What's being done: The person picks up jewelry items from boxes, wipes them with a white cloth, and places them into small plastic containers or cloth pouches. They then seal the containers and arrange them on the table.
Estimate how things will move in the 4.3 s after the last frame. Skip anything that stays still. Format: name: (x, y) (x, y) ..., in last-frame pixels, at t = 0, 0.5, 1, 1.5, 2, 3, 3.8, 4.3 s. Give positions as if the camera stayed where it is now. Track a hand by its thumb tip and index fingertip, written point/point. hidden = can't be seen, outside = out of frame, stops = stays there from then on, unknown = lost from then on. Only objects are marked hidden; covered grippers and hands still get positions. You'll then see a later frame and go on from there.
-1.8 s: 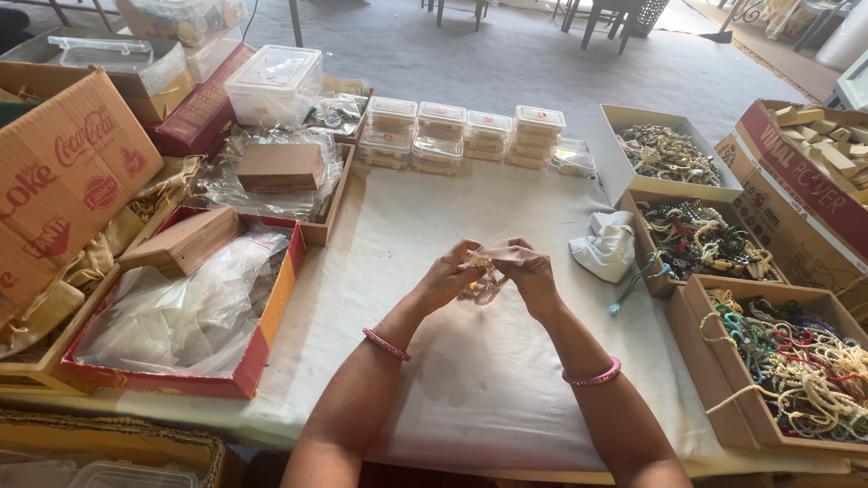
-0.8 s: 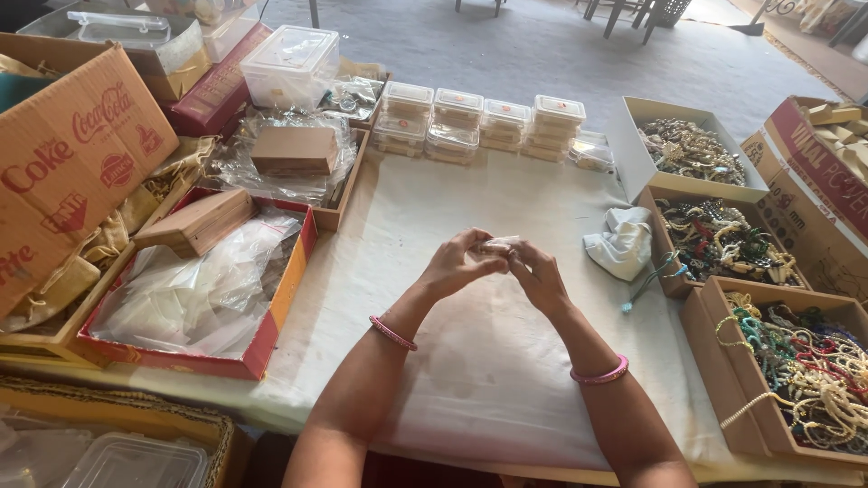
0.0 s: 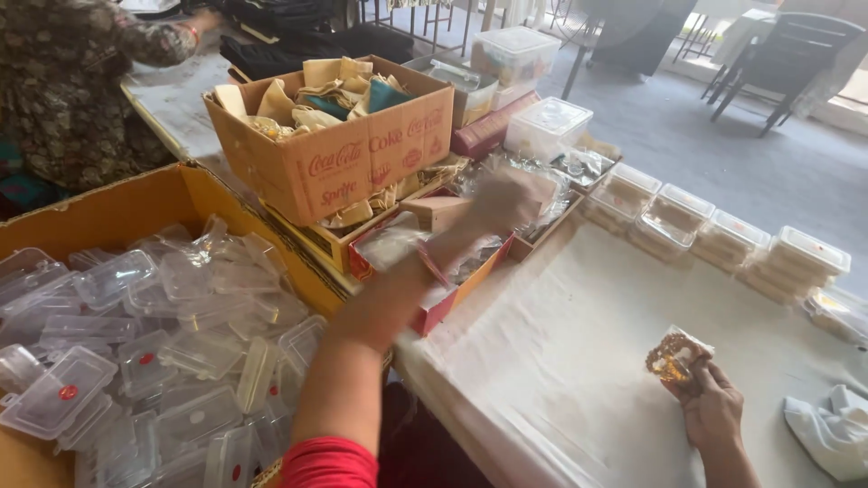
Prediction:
bead jewelry in small clear bag: (675, 357) (674, 361) (674, 363) (676, 366) (675, 372) (702, 365) (652, 364) (649, 361)
beige cloth pouch: hidden hidden hidden (333, 105) (394, 81) (639, 321) stops
left hand: (532, 209)/(526, 193) (331, 117)/(316, 116) (325, 91)/(318, 89) (341, 95)/(333, 114) (376, 63)/(369, 59) (639, 354)/(637, 347) (634, 344)/(645, 334) (633, 354)/(650, 343)
right hand: (704, 361)/(690, 350) (703, 365)/(688, 354) (703, 366)/(688, 357) (704, 366)/(688, 358) (703, 370)/(687, 361) (728, 376)/(752, 350) (658, 380)/(664, 363) (666, 378)/(663, 371)

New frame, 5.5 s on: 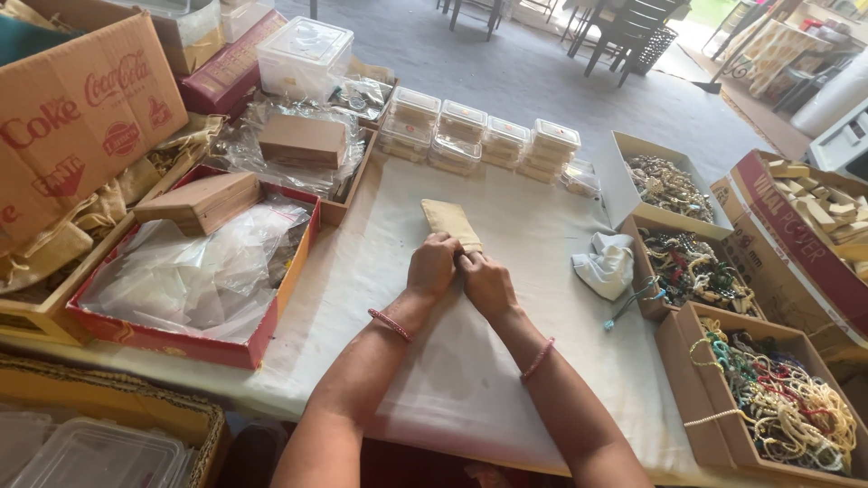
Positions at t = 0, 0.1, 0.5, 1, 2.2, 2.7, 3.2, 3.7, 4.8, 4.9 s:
bead jewelry in small clear bag: (461, 255) (455, 253) (476, 246) (480, 244) (474, 244) (459, 255) hidden hidden hidden hidden
beige cloth pouch: (450, 225) (447, 224) (425, 204) (471, 188) (474, 189) (476, 233) (474, 239) (464, 238) (465, 250) (466, 249)
left hand: (452, 253)/(459, 251) (448, 251)/(454, 244) (460, 240)/(457, 213) (461, 233)/(458, 223) (477, 255)/(466, 230) (451, 257)/(448, 244) (464, 263)/(457, 249) (462, 262)/(461, 255) (455, 272)/(459, 264) (453, 276)/(458, 267)
right hand: (468, 267)/(461, 260) (463, 264)/(455, 255) (470, 242)/(469, 237) (496, 243)/(500, 240) (482, 250)/(487, 250) (474, 261)/(471, 248) (476, 266)/(477, 245) (460, 273)/(463, 248) (467, 266)/(479, 237) (465, 260)/(486, 219)

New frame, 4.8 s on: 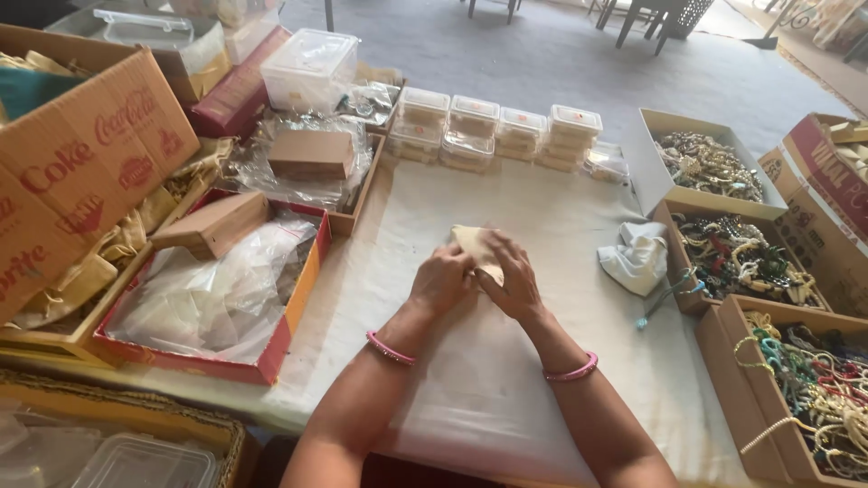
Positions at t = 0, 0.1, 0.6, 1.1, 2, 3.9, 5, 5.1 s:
beige cloth pouch: (476, 249) (476, 248) (471, 254) (486, 229) (486, 272) (504, 230) (516, 241) (549, 224)
small clear plastic container with lid: (149, 465) (149, 465) (149, 465) (149, 465) (149, 465) (149, 465) (471, 253) (481, 262)
left hand: (468, 272)/(471, 263) (467, 276)/(471, 267) (466, 267)/(465, 242) (460, 240)/(443, 212) (474, 268)/(468, 257) outside/(156, 417) (466, 279)/(449, 219) (472, 287)/(454, 220)
right hand: (477, 266)/(487, 236) (475, 259)/(493, 218) (462, 272)/(477, 232) (509, 260)/(494, 236) (492, 268)/(493, 260) (522, 227)/(515, 229) (513, 263)/(511, 251) (540, 246)/(542, 233)

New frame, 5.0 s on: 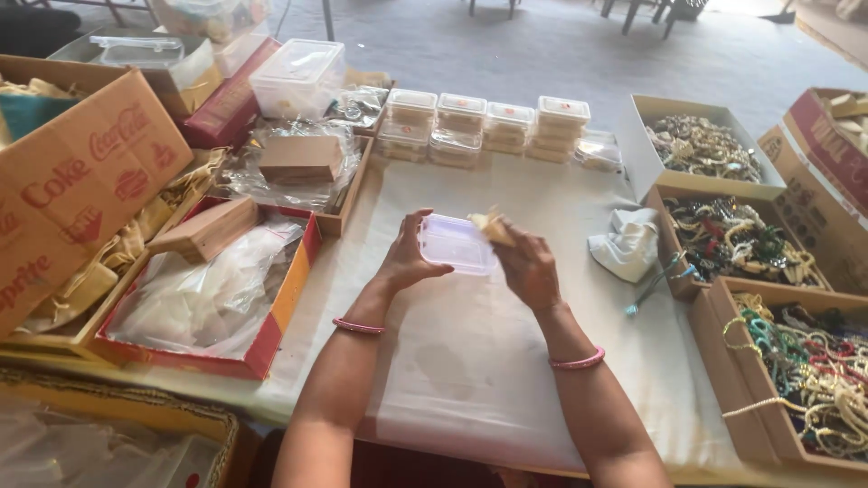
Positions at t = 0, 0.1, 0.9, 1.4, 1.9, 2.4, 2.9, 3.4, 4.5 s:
beige cloth pouch: (494, 229) (526, 210) (469, 261) (469, 261) (468, 273) (474, 269) (469, 274) stops
small clear plastic container with lid: (456, 245) (466, 253) (475, 259) (477, 257) (476, 268) (480, 270) (470, 277) (463, 268) (472, 266)
left hand: (451, 271)/(432, 213) (457, 278)/(436, 214) (470, 307)/(457, 231) (474, 296)/(457, 238) (475, 298)/(461, 255) (469, 287)/(462, 253) (476, 288)/(453, 269) (465, 272)/(459, 244) (467, 293)/(466, 259)
right hand: (495, 251)/(492, 240) (521, 232)/(522, 220) (486, 258)/(496, 251) (481, 258)/(498, 228) (486, 266)/(493, 265) (487, 288)/(494, 261) (482, 259)/(494, 222) (482, 272)/(476, 249) (500, 257)/(487, 252)

